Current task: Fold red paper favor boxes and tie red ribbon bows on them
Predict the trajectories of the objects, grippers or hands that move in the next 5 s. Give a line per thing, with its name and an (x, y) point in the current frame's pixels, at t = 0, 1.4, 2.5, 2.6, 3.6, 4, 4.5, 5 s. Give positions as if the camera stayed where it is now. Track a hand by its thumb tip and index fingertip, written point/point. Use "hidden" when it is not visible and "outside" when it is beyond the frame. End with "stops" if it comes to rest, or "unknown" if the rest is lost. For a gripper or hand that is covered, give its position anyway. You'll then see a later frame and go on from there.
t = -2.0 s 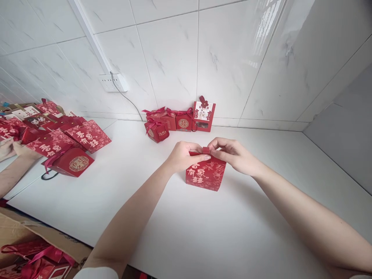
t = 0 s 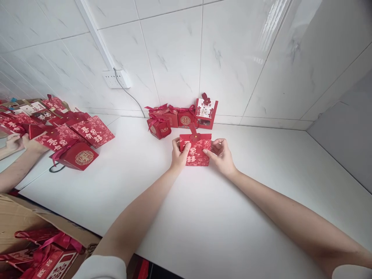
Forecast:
red floral paper favor box with strap handle: (196, 150) (199, 145) (200, 145) (201, 144) (200, 141) (197, 144) (200, 144) (200, 145)
left hand: (189, 143)/(184, 141) (189, 155)/(193, 152) (187, 143)/(192, 146) (189, 144)/(193, 147) (189, 147)/(193, 149) (187, 146)/(191, 145) (190, 145)/(194, 145) (184, 141)/(185, 146)
right hand: (206, 151)/(212, 144) (210, 152)/(214, 155) (209, 148)/(212, 157) (211, 147)/(214, 157) (210, 149)/(214, 156) (207, 156)/(212, 162) (211, 145)/(211, 151) (210, 149)/(210, 150)

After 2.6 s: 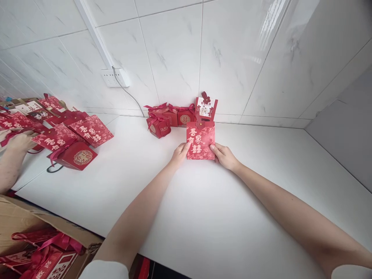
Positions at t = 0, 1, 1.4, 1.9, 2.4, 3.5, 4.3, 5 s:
left hand: (189, 142)/(194, 145) (190, 146)/(193, 147) (187, 144)/(191, 143) (190, 143)/(195, 143) (184, 140)/(185, 145) (199, 149)/(189, 133) (205, 153)/(193, 135) (197, 149)/(191, 139)
right hand: (211, 146)/(214, 155) (211, 147)/(214, 154) (207, 154)/(213, 160) (212, 143)/(212, 150) (210, 147)/(210, 148) (208, 149)/(214, 156) (212, 147)/(215, 154) (219, 139)/(219, 139)

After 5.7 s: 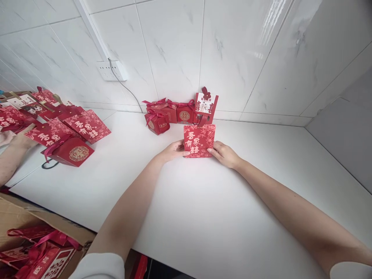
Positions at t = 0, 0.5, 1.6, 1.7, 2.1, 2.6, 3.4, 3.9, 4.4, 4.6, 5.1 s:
red floral paper favor box with strap handle: (199, 141) (201, 135) (200, 141) (201, 142) (201, 143) (200, 142) (200, 143) (199, 142) (198, 129) (198, 135) (199, 134)
left hand: (191, 153)/(193, 144) (191, 139)/(194, 144) (196, 150)/(194, 134) (196, 151)/(195, 135) (196, 150)/(195, 136) (193, 147)/(196, 139) (194, 144)/(196, 138) (186, 138)/(184, 149) (185, 141)/(186, 142) (185, 143)/(186, 145) (185, 145)/(186, 147)
right hand: (209, 149)/(209, 152) (214, 138)/(218, 147) (208, 148)/(207, 140) (208, 148)/(208, 141) (208, 147)/(208, 142) (210, 146)/(206, 141) (208, 148)/(204, 140) (212, 138)/(211, 138) (210, 143)/(209, 136) (209, 143)/(208, 141) (209, 145)/(211, 143)

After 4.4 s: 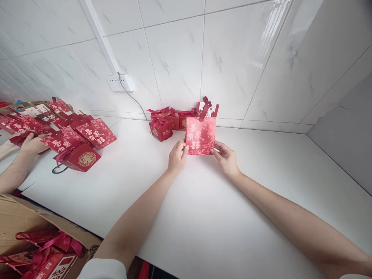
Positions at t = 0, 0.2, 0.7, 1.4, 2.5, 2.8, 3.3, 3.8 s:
red floral paper favor box with strap handle: (201, 136) (200, 142) (201, 141) (202, 142) (206, 153) (209, 154) (208, 154) (205, 154)
left hand: (187, 148)/(189, 149) (188, 150)/(188, 151) (188, 151)/(189, 153) (195, 151)/(189, 136) (208, 159)/(208, 144) (209, 159)/(209, 143) (211, 162)/(203, 141) (207, 166)/(205, 139)
right hand: (211, 150)/(211, 143) (211, 150)/(210, 147) (211, 151)/(213, 150) (219, 145)/(217, 150) (212, 144)/(201, 137) (216, 139)/(206, 132) (216, 143)/(212, 130) (214, 165)/(210, 137)

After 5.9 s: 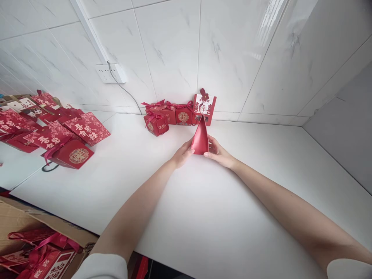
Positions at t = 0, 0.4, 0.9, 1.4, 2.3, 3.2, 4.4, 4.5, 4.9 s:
left hand: (196, 149)/(200, 136) (196, 149)/(200, 136) (196, 149)/(199, 136) (196, 149)/(200, 136) (196, 149)/(199, 136) (196, 149)/(200, 136) (196, 149)/(200, 136) (196, 149)/(200, 136) (186, 140)/(188, 132)

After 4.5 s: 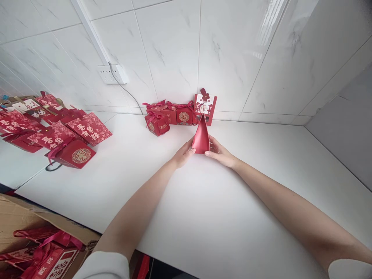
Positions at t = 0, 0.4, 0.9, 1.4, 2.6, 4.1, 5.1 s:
left hand: (197, 149)/(201, 135) (187, 140)/(189, 132) (187, 138)/(187, 134) (186, 139)/(187, 148) (187, 140)/(191, 142) stops
right hand: (206, 153)/(204, 133) (206, 148)/(209, 133) (210, 142)/(212, 145) (211, 141)/(213, 147) (210, 146)/(215, 150) stops

